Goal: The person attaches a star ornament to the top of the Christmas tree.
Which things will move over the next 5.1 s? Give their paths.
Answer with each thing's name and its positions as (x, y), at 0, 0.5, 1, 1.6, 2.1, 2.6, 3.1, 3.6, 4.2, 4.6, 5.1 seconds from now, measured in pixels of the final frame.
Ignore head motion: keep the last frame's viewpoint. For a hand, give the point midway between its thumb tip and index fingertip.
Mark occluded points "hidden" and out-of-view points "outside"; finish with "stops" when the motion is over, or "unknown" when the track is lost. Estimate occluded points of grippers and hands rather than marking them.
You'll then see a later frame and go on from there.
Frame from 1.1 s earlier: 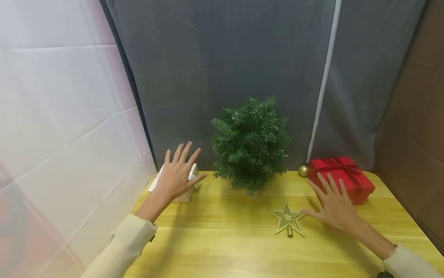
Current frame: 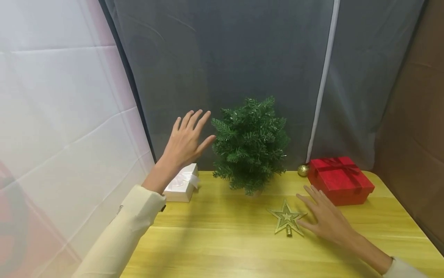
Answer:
gold star tree topper: (287, 218) (287, 218) (287, 218) (288, 217) (290, 216) (291, 214) (294, 210) (302, 202) (315, 173) (317, 162) (318, 143)
left hand: (203, 124) (216, 118) (221, 118) stops
right hand: (287, 207) (287, 210) (285, 214) (284, 218) (286, 213) (289, 209) (292, 205) (301, 196) (316, 172) (318, 161) (321, 140)

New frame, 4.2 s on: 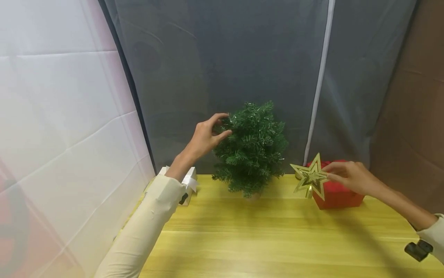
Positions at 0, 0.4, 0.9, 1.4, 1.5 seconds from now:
gold star tree topper: (312, 177) (314, 166) (315, 147) (314, 126) (314, 120)
right hand: (313, 176) (315, 164) (318, 144) (319, 123) (320, 116)

